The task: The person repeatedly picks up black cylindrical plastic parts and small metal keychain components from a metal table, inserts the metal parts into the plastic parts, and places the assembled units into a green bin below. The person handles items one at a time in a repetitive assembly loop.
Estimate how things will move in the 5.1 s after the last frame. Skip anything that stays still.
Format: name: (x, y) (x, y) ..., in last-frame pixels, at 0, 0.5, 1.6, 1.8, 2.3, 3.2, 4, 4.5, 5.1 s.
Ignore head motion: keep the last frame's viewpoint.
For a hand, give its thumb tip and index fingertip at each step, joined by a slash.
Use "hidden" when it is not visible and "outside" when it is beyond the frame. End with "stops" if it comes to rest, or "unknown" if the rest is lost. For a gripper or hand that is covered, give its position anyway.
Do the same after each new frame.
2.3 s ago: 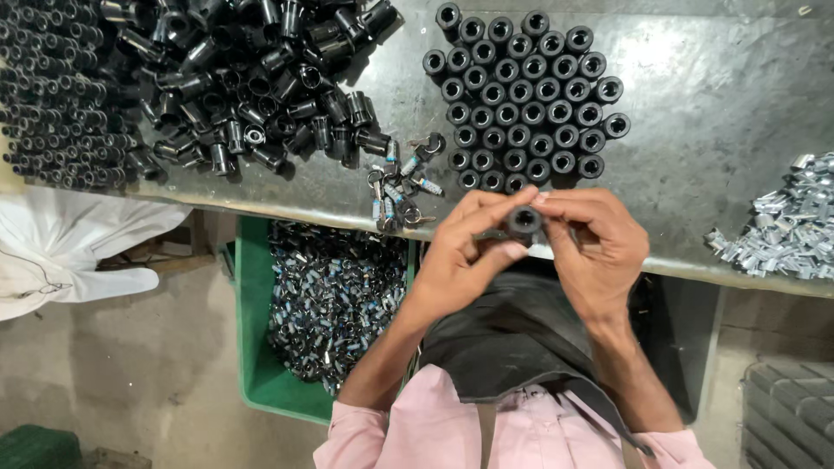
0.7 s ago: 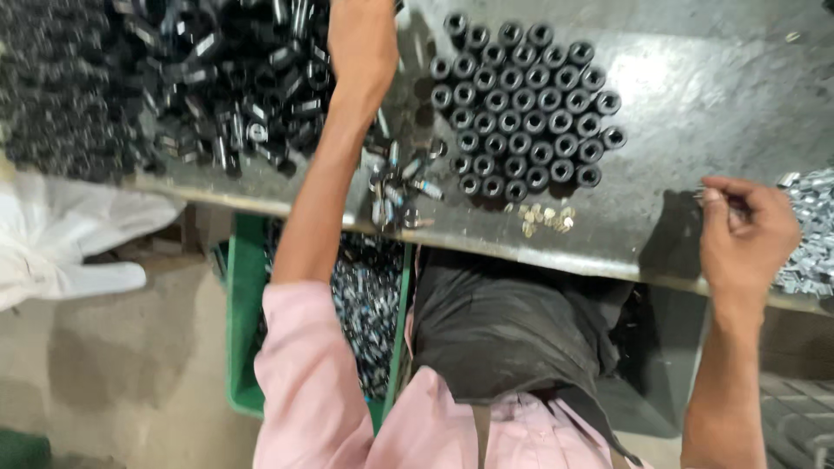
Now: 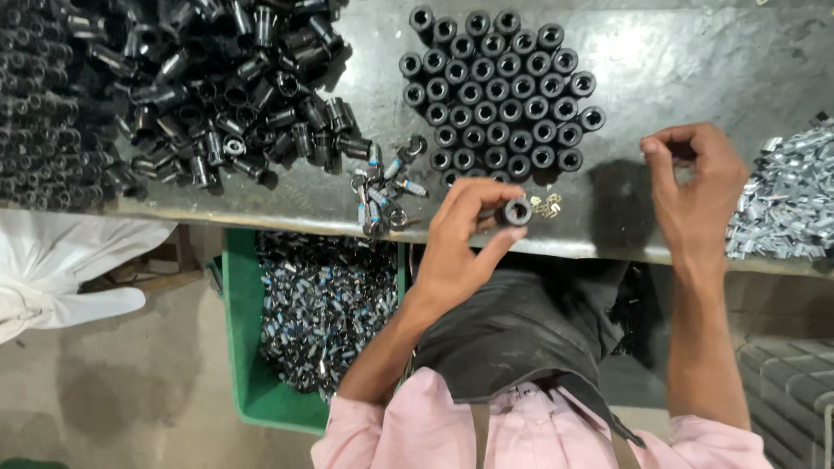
black plastic cylinder: (516, 211) (533, 202) (585, 126) stops
black plastic cylinder: hidden hidden hidden (363, 162) (479, 206) (381, 142) (407, 124) stops
small silver metal clip: (648, 151) (552, 203) hidden hidden hidden hidden hidden hidden hidden
small silver metal clip: hidden (644, 140) (644, 140) (648, 148) (505, 211) hidden hidden hidden hidden
small silver metal clip: hidden hidden hidden hidden hidden (693, 235) (640, 199) (636, 192) (556, 233)
left hand: (514, 231)/(510, 196) (527, 221)/(527, 181) (353, 162)/(360, 131) (387, 170)/(378, 141) (484, 218)/(479, 184) (400, 149)/(381, 130) (419, 197)/(407, 174) (358, 101)/(338, 74) (480, 229)/(470, 195)
right hand: (643, 147)/(654, 144) (560, 213)/(563, 194) (649, 123)/(646, 98) (644, 149)/(649, 139) (526, 213)/(524, 197) (662, 215)/(677, 200) (640, 199)/(652, 191) (638, 187)/(646, 176) (570, 235)/(570, 225)

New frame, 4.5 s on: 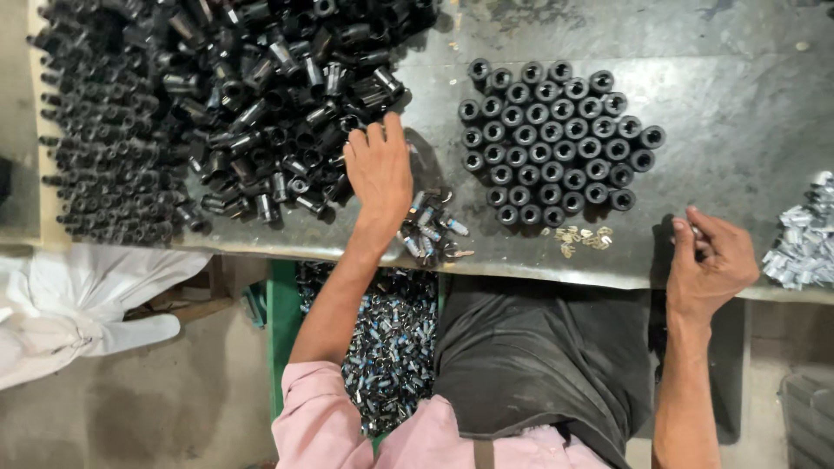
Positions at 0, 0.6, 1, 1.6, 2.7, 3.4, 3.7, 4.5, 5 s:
black plastic cylinder: hidden (533, 252) (567, 271) (477, 188) stops
black plastic cylinder: hidden hidden hidden hidden (541, 261) (542, 303) (550, 302) (456, 202) (467, 201)
small silver metal clip: (682, 227) (608, 273) (579, 264) hidden hidden hidden hidden hidden hidden
small silver metal clip: hidden hidden hidden hidden (574, 266) (551, 293) (560, 290) hidden hidden
left hand: (405, 141)/(389, 117) (536, 271)/(529, 240) (563, 280)/(567, 254) (457, 200)/(436, 173) (545, 269)/(546, 236) (539, 304)/(539, 278) (546, 317)/(542, 285) (448, 205)/(439, 182) (394, 99)/(411, 52)
right hand: (683, 222)/(693, 211) (623, 275)/(623, 265) (582, 276)/(581, 269) (728, 257)/(740, 248) (587, 269)/(584, 255) (549, 306)/(555, 294) (554, 317)/(553, 300) (771, 231)/(789, 223) (772, 219)/(766, 205)

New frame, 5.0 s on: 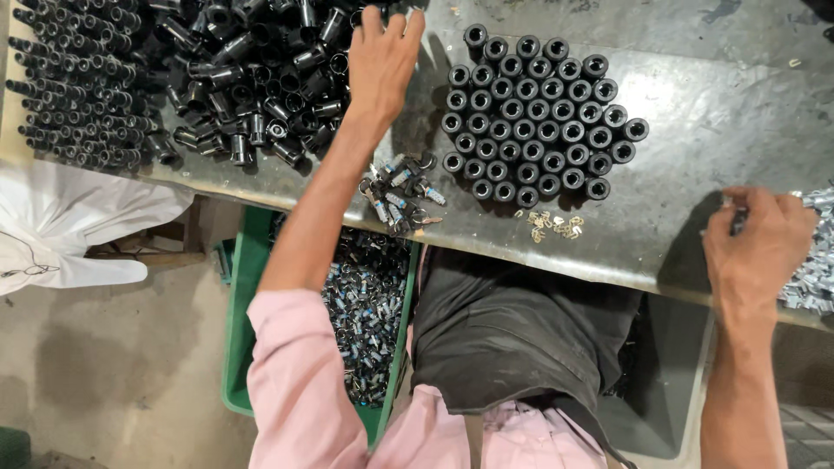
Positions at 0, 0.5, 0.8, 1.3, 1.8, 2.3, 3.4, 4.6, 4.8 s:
black plastic cylinder: hidden (500, 197) (497, 227) (481, 280) (483, 240) (482, 239) (443, 103) stops
small silver metal clip: hidden hidden hidden hidden hidden hidden (706, 216) (526, 213) hidden
left hand: (388, 61)/(410, 12) (495, 207)/(497, 176) (492, 242)/(518, 206) (486, 304)/(507, 278) (491, 254)/(505, 226) (495, 252)/(512, 215) (399, 0)/outside (504, 221)/(509, 201) (512, 221)/(501, 200)
right hand: (737, 222)/(734, 208) (551, 226)/(551, 212) (534, 237)/(520, 224) (510, 317)/(508, 306) (522, 258)/(523, 242) (535, 249)/(529, 233) (696, 208)/(710, 201) (532, 220)/(536, 204) (518, 241)/(522, 209)

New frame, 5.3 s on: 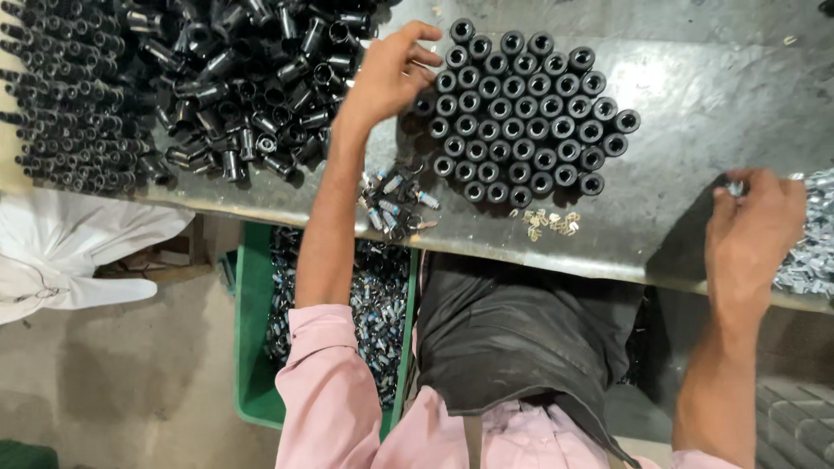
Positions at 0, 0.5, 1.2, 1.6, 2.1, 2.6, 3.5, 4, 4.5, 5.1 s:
black plastic cylinder: hidden hidden (531, 208) (510, 224) (423, 110) stops
black plastic cylinder: hidden hidden hidden hidden hidden hidden (532, 231) (524, 245) (449, 205) (436, 73)
small silver metal clip: (735, 188) (728, 192) (545, 204) hidden hidden hidden hidden hidden hidden hidden
small silver metal clip: hidden hidden hidden hidden (706, 222) (682, 230) (553, 228) (540, 229) hidden hidden
right hand: (717, 193)/(734, 182) (723, 193)/(730, 189) (551, 213)/(554, 200) (524, 262)/(533, 221) (695, 221)/(705, 215) (688, 224)/(696, 216) (563, 231)/(568, 218) (543, 244)/(544, 235) (601, 244)/(615, 224) (766, 204)/(774, 197)

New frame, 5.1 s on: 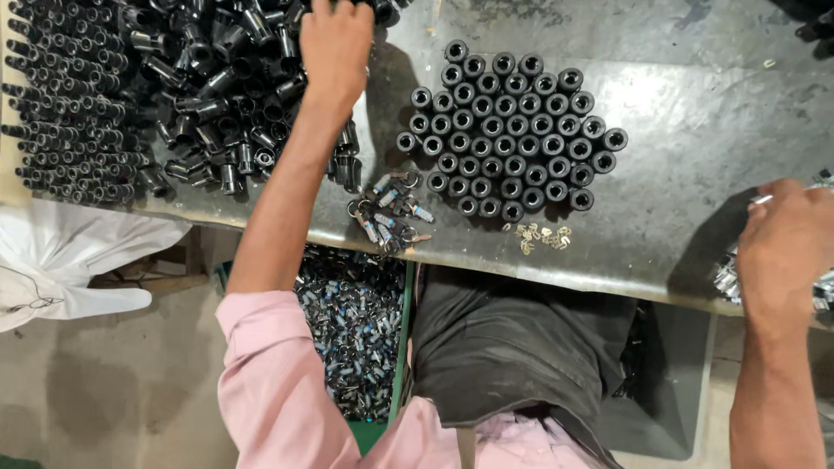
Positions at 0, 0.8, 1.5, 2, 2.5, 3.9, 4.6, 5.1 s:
black plastic cylinder: hidden (510, 230) (483, 216) (421, 111) stops
black plastic cylinder: hidden hidden hidden hidden (452, 159) (626, 114) (608, 118) (608, 118)
black plastic cylinder: hidden hidden hidden hidden hidden hidden (403, 150) (507, 234)
small silver metal clip: (760, 201) (609, 218) hidden hidden hidden hidden hidden hidden
small silver metal clip: hidden hidden hidden (718, 209) (607, 232) hidden hidden hidden
left hand: (351, 40)/(358, 24) (505, 236)/(504, 205) (465, 210)/(477, 181) (361, 61)/(368, 39) (429, 170)/(438, 149) (373, 122)/(359, 92) (391, 156)/(393, 132) (504, 247)/(499, 216)
right hand: (760, 215)/(768, 209) (618, 214)/(622, 201) (585, 264)/(588, 225) (708, 222)/(716, 208) (621, 236)/(622, 222) (640, 107)/(646, 86) (735, 217)/(746, 216) (710, 217)/(719, 207)

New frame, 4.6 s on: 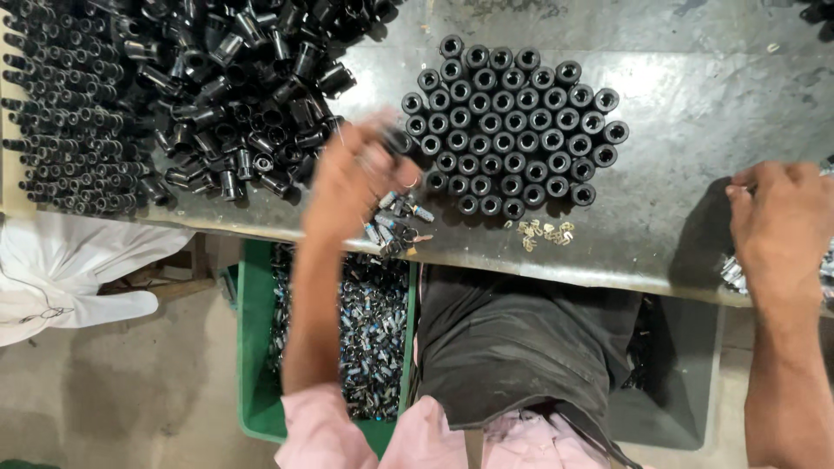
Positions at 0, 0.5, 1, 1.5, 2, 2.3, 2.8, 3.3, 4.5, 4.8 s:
black plastic cylinder: (397, 141) (505, 226) (513, 237) (520, 248) (536, 239) (538, 237) (536, 234) (582, 154) (563, 46) (563, 46)
black plastic cylinder: hidden hidden hidden hidden hidden hidden hidden hidden (533, 220) (529, 243)
small silver metal clip: hidden hidden (696, 188) (676, 197) (575, 248) (546, 240) (545, 236) hidden hidden hidden
small silver metal clip: hidden hidden hidden hidden hidden (629, 227) (629, 227) hidden (550, 219) (547, 242)
left hand: (385, 147)/(386, 123) (504, 237)/(497, 205) (521, 250)/(516, 210) (526, 262)/(517, 229) (535, 248)/(532, 218) (525, 249)/(534, 218) (532, 248)/(534, 211) (487, 197)/(476, 158) (528, 231)/(536, 200) (520, 258)/(546, 222)
right hand: (738, 199)/(749, 197) (713, 200)/(721, 188) (697, 194)/(707, 180) (690, 199)/(688, 188) (591, 245)/(589, 231) (544, 251)/(544, 238) (560, 239)/(557, 228) (577, 169)/(591, 141) (566, 232)/(563, 218) (554, 267)/(545, 245)

